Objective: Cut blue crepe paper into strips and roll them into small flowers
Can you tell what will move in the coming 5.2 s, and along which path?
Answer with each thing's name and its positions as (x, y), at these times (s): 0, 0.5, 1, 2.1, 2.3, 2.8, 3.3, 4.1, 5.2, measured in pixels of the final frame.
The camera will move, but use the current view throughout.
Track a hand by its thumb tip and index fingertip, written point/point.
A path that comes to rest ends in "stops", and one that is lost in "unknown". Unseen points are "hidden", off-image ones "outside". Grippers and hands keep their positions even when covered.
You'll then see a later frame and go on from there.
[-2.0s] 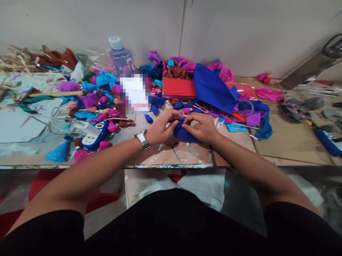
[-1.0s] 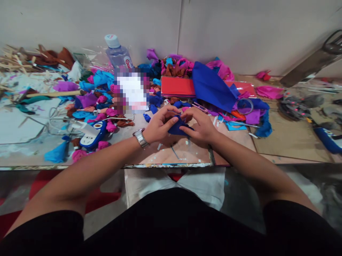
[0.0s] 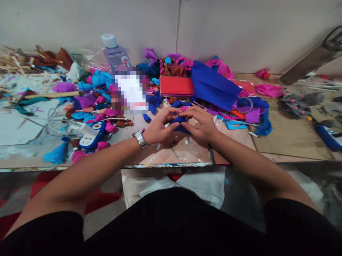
left hand: (180, 127)/(181, 114) (181, 124)/(179, 122) (181, 126)/(180, 118) (180, 123)/(180, 115) (180, 124)/(180, 116) (180, 126)/(181, 119) (181, 123)/(180, 115) stops
right hand: (181, 125)/(178, 117) (181, 127)/(179, 117) (181, 126)/(177, 117) (182, 122)/(181, 119) (182, 123)/(182, 120) (181, 123)/(183, 122) (182, 122)/(181, 120) (182, 122)/(182, 120) (182, 124)/(179, 119)

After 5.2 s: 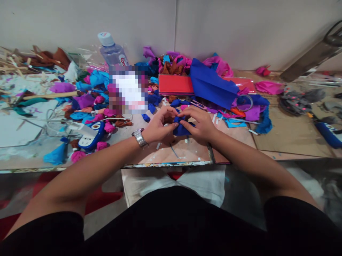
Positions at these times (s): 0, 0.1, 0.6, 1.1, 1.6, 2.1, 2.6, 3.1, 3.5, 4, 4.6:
left hand: (180, 125)/(177, 115) (181, 125)/(178, 117) (178, 119)/(178, 114) (177, 119)/(177, 114) (177, 121)/(179, 113) (177, 122)/(179, 111) (178, 125)/(183, 110) (179, 124)/(183, 106) (179, 122)/(177, 107) (176, 116)/(175, 108) (177, 119)/(178, 109)

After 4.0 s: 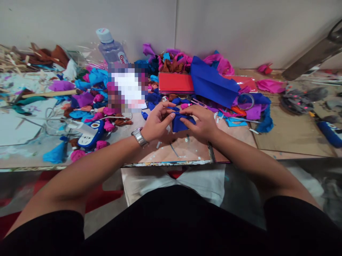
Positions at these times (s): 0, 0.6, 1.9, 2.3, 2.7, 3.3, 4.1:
small blue crepe paper piece: (180, 121) (181, 122) (178, 115) (178, 113) (179, 113) stops
left hand: (176, 115)/(175, 107) (177, 118)/(178, 108) (179, 119)/(175, 107) (179, 119)/(174, 106) (176, 114)/(167, 107) (176, 110)/(172, 112) (176, 111)/(172, 116)
right hand: (181, 120)/(179, 115) (181, 119)/(180, 117) (183, 117)/(185, 110) (185, 115)/(186, 109) (184, 116)/(187, 109) (185, 117)/(189, 110) (188, 109)/(191, 108)

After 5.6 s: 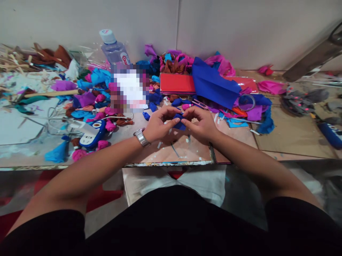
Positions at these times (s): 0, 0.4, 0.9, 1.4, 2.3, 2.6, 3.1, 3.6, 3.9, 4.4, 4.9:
small blue crepe paper piece: (179, 122) (179, 122) (180, 120) (181, 111) (181, 112) (181, 111) (181, 111) (179, 120) (179, 120) (182, 119) (182, 117)
left hand: (182, 121)/(181, 112) (181, 120)/(180, 113) (182, 120)/(180, 109) (177, 112)/(173, 114) (176, 110)/(172, 114) (178, 112)/(172, 114) (179, 115)/(171, 111) (181, 125)/(183, 119) (179, 126)/(179, 125) (183, 126)/(183, 125) (183, 123)/(180, 127)
right hand: (180, 121)/(184, 118) (180, 122)/(182, 118) (181, 123)/(177, 115) (185, 117)/(187, 107) (185, 116)/(186, 107) (186, 114)/(186, 106) (186, 114)/(184, 104) (181, 120)/(178, 112) (181, 122)/(177, 114) (180, 122)/(180, 119) (180, 121)/(182, 120)

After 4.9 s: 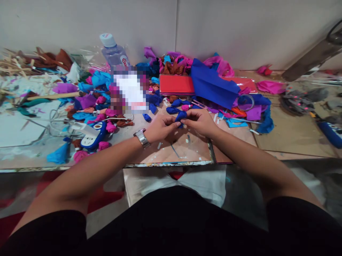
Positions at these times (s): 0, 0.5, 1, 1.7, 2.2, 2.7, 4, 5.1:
small blue crepe paper piece: (181, 117) (182, 117) (181, 117) (180, 118) (178, 115) (177, 112) (178, 115) (181, 117)
right hand: (179, 122)/(182, 121) (181, 121)/(181, 120) (180, 123)/(180, 120) (179, 122)/(181, 121) (181, 118)/(182, 114) (181, 121)/(179, 120) (180, 122)/(181, 122) (178, 126)/(179, 115)

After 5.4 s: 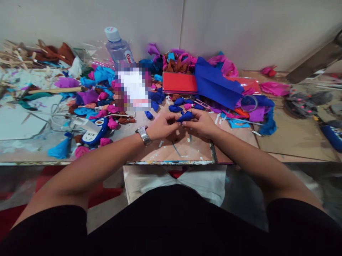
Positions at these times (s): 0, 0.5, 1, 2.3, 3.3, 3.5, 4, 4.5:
right hand: (181, 125)/(182, 118) (181, 122)/(185, 118) (183, 120)/(180, 117) (182, 122)/(183, 117) (182, 122)/(183, 118) (182, 122)/(182, 113) (183, 121)/(184, 117) (184, 121)/(182, 111)

